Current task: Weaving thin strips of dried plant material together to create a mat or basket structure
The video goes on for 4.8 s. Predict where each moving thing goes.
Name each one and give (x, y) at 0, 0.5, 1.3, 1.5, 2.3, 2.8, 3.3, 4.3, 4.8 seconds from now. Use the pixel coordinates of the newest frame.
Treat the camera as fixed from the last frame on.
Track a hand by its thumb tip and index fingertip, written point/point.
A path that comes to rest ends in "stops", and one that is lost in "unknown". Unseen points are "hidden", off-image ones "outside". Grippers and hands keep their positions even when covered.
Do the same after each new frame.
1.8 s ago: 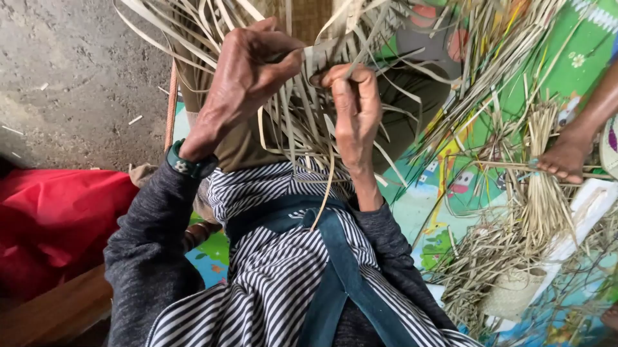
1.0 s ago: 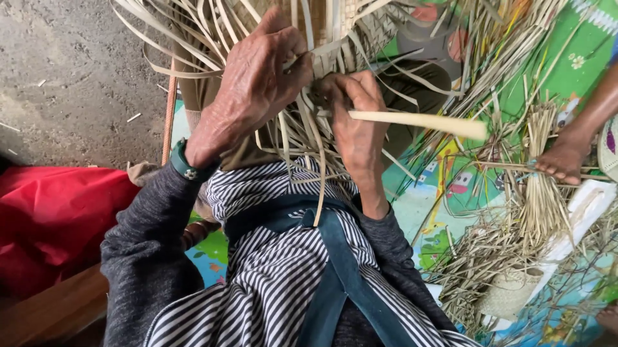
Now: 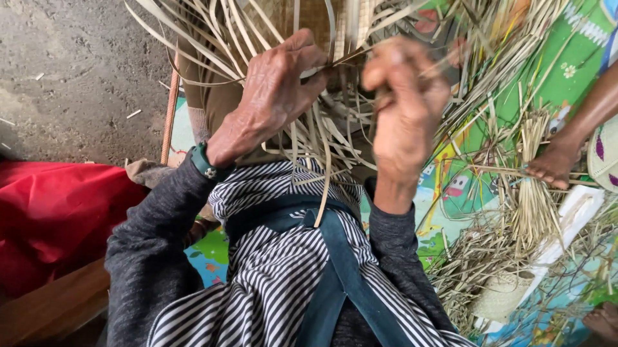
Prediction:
partly woven straw basket: (307, 34) (310, 29) (305, 28) (306, 22) (319, 23) (325, 26) (326, 24) (314, 19) (322, 18)
left hand: (320, 74)/(317, 67) (320, 69)/(314, 78) (317, 58)/(306, 72) (317, 65)/(313, 80) (299, 63)/(306, 72) (331, 84)/(320, 58) (337, 57)/(301, 73) (321, 49)/(305, 67) (335, 50)/(318, 32)
right hand: (388, 63)/(386, 55) (332, 61)/(338, 68) outside (382, 100)/(379, 122) (337, 80)/(338, 89) (337, 77)/(335, 84) (342, 86)/(338, 93) (359, 93)/(359, 87) (465, 137)/(404, 168)

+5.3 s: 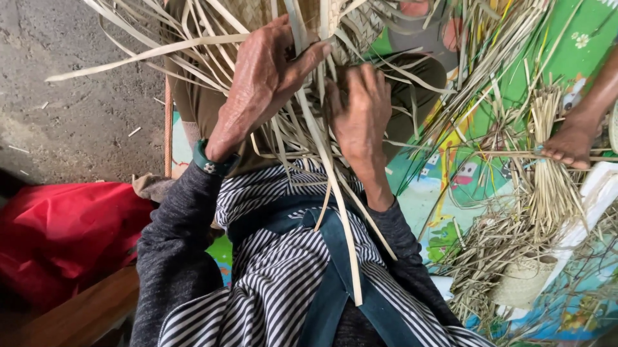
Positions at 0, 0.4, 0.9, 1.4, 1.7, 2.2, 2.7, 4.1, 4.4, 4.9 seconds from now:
partly woven straw basket: (295, 22) (291, 29) (290, 32) (287, 32) (292, 34) (301, 31) (294, 33) (291, 32) stops
left hand: (324, 52)/(305, 57) (322, 61)/(319, 61) (319, 78)/(313, 76) (316, 64)/(313, 62) (326, 78)/(326, 76) (312, 60)/(302, 72) (322, 85)/(286, 24) (277, 56)/(276, 71) (288, 76)/(272, 86) (295, 70)/(279, 73)
right hand: (327, 79)/(345, 81) (347, 65)/(334, 61) (510, 23)/outside (342, 84)/(344, 84) (336, 45)/(352, 48) (298, 82)/(278, 58) (332, 57)/(331, 45) (303, 95)/(299, 87) (294, 107)/(292, 93) (309, 81)/(315, 81)

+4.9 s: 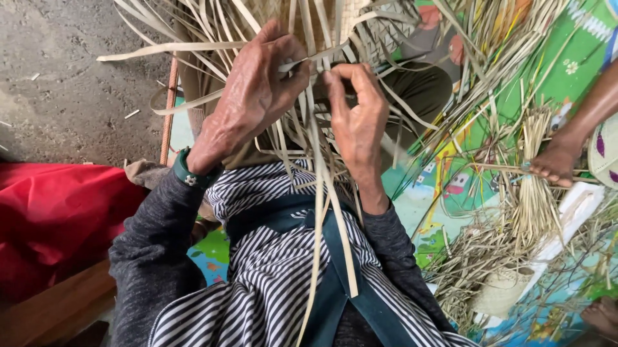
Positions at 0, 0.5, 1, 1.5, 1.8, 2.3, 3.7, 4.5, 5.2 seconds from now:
partly woven straw basket: (309, 31) (307, 29) (306, 29) (306, 27) (306, 27) (310, 27) (302, 25) (303, 13) (306, 26)
left hand: (311, 67)/(295, 68) (316, 66)/(309, 73) (318, 67)/(313, 65) (317, 68)/(317, 68) (317, 69)/(312, 75) (324, 52)/(291, 74) (328, 60)/(325, 58) (322, 62)/(305, 75) (337, 79)/(313, 84)
right hand: (324, 79)/(329, 79) (331, 90)/(339, 76) (350, 37)/(346, 29) (333, 45)/(330, 29) (333, 39)/(337, 41) (343, 100)/(339, 95) (353, 57)/(346, 55) (358, 77)/(353, 69) (332, 83)/(337, 86)

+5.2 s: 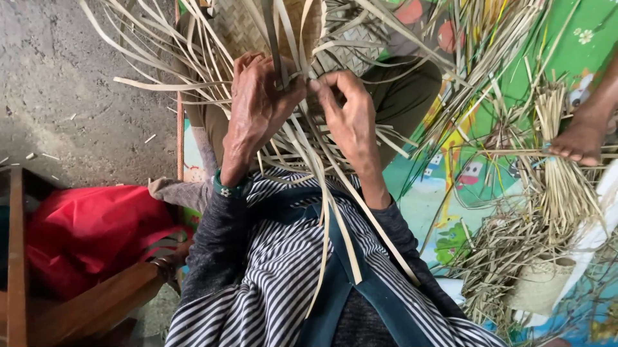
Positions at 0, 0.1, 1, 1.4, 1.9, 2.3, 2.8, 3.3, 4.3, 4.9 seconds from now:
left hand: (316, 84)/(295, 92) (308, 86)/(296, 98) (320, 87)/(312, 91) (303, 89)/(304, 79) (255, 90)/(239, 74) (278, 74)/(263, 73) (275, 69)/(279, 69) (292, 86)/(281, 89) (302, 86)/(292, 92) (306, 77)/(282, 97)
right hand: (312, 88)/(319, 90) (315, 84)/(321, 91) (335, 61)/(332, 58) (304, 94)/(310, 79) (311, 52)/(310, 45) (308, 53)/(310, 48) (285, 67)/(277, 55) (300, 111)/(302, 94) (317, 96)/(312, 98) (342, 88)/(336, 83)

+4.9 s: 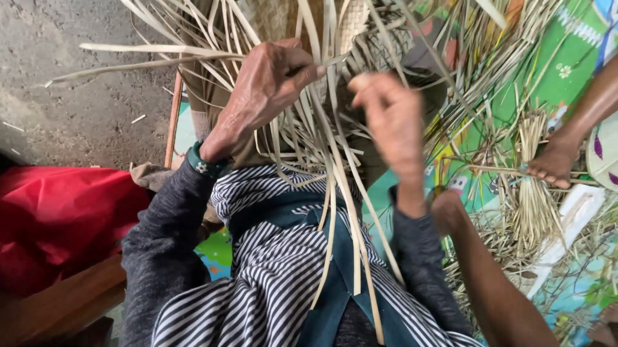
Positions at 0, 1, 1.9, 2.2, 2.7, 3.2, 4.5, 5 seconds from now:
left hand: (326, 73)/(296, 91) (321, 75)/(308, 92) (335, 53)/(314, 54) (330, 60)/(323, 69) (331, 68)/(330, 63) (330, 77)/(316, 62) (340, 74)/(327, 78) (354, 64)/(319, 75)
right hand: (359, 87)/(353, 82) (337, 42)/(338, 39) (341, 82)/(352, 78) (354, 77)/(346, 73) (386, 23)/(379, 29) (344, 53)/(344, 49) (373, 55)/(380, 51) (380, 47)/(382, 47)

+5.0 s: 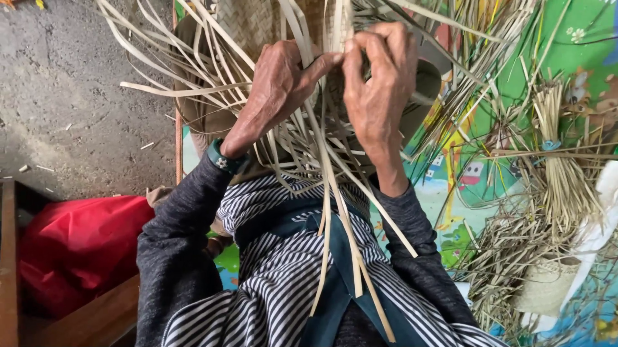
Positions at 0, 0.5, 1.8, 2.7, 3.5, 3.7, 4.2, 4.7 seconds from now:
left hand: (332, 64)/(299, 79) (325, 57)/(308, 71) (282, 71)/(277, 70) (289, 79)/(288, 88) (299, 82)/(295, 90) (300, 84)/(295, 86) (305, 76)/(298, 82) (312, 85)/(301, 88)
right hand: (350, 43)/(353, 43) (199, 238)/(191, 251) (323, 61)/(328, 59) (312, 58)/(317, 53) (310, 107)/(324, 91) (316, 87)/(326, 90) (324, 98)/(332, 92) (315, 58)/(308, 57)

